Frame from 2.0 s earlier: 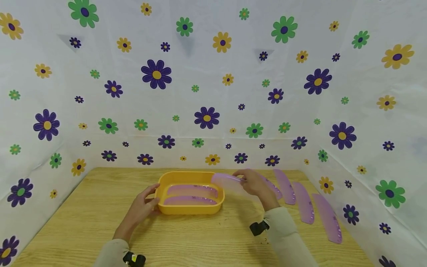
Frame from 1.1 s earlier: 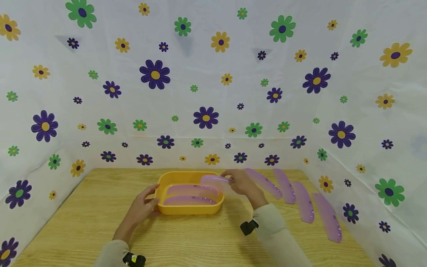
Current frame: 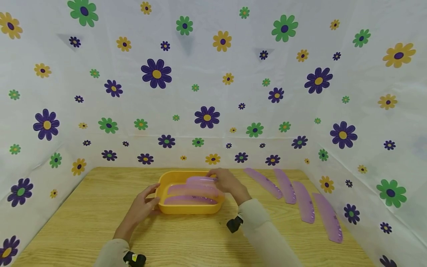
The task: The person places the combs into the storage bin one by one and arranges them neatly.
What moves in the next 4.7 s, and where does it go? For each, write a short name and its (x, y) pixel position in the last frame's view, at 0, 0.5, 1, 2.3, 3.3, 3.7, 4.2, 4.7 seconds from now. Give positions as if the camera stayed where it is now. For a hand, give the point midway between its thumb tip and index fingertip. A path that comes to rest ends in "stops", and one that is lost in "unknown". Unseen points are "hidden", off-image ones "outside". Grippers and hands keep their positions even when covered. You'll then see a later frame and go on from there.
translucent purple comb: (205, 186) (200, 187) (194, 189) (189, 192) (187, 195) (187, 196) (187, 199) (190, 200)
right hand: (213, 179) (208, 180) (203, 181) (194, 184) (192, 189) (193, 190) (193, 190) (201, 183)

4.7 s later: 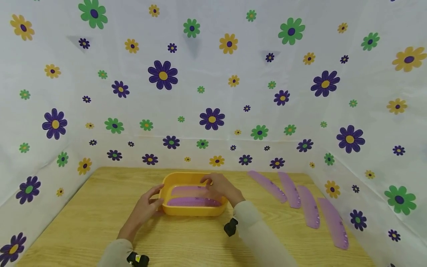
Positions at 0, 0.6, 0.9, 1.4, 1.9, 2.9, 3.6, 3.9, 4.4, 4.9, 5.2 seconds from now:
translucent purple comb: (270, 185) (270, 185) (270, 185) (270, 185) (270, 185) (266, 182) (267, 183) (267, 185) (266, 184) (259, 176) (252, 170)
right hand: (205, 184) (221, 176) (231, 175) (243, 177) (258, 177) (269, 181) (270, 185) (270, 186) (270, 181) (264, 175) (257, 169)

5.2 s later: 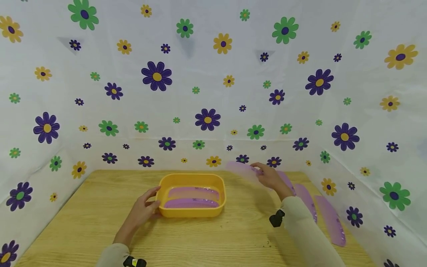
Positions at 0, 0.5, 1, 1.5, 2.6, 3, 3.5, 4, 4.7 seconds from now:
translucent purple comb: (246, 171) (232, 170) (222, 173) (211, 178) (199, 183) (194, 186) (193, 187) (192, 190) (192, 191)
right hand: (254, 169) (242, 167) (231, 170) (220, 174) (204, 178) (200, 180) (198, 179) (197, 182) (199, 183)

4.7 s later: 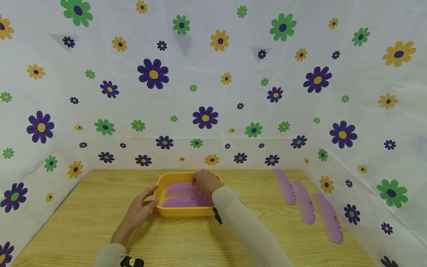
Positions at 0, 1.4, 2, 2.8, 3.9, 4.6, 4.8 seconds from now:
translucent purple comb: (285, 186) (285, 186) (285, 186) (285, 186) (282, 187) (276, 185) (274, 183)
right hand: (197, 182) (219, 172) (258, 173) (278, 182) (283, 186) (282, 185) (281, 182)

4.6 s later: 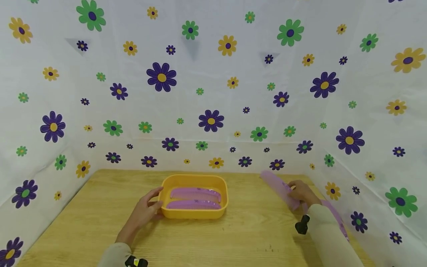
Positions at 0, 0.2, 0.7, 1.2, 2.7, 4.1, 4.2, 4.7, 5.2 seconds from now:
translucent purple comb: (282, 189) (279, 187) (264, 180) (250, 175) (223, 180) (200, 189) (198, 190) (196, 196) (195, 198)
right hand: (287, 189) (286, 187) (271, 180) (257, 175) (233, 178) (212, 184) (211, 185) (207, 189) (206, 192)

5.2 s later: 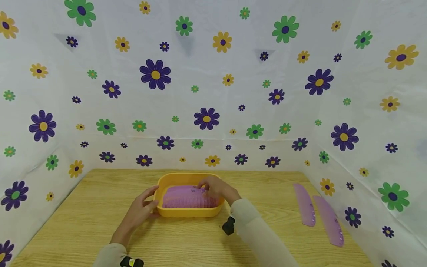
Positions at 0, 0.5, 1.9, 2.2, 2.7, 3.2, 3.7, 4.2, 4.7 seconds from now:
right hand: (202, 191) (201, 193) (200, 197) (200, 196) (204, 189) (217, 184) (233, 184) (249, 187) (272, 192)

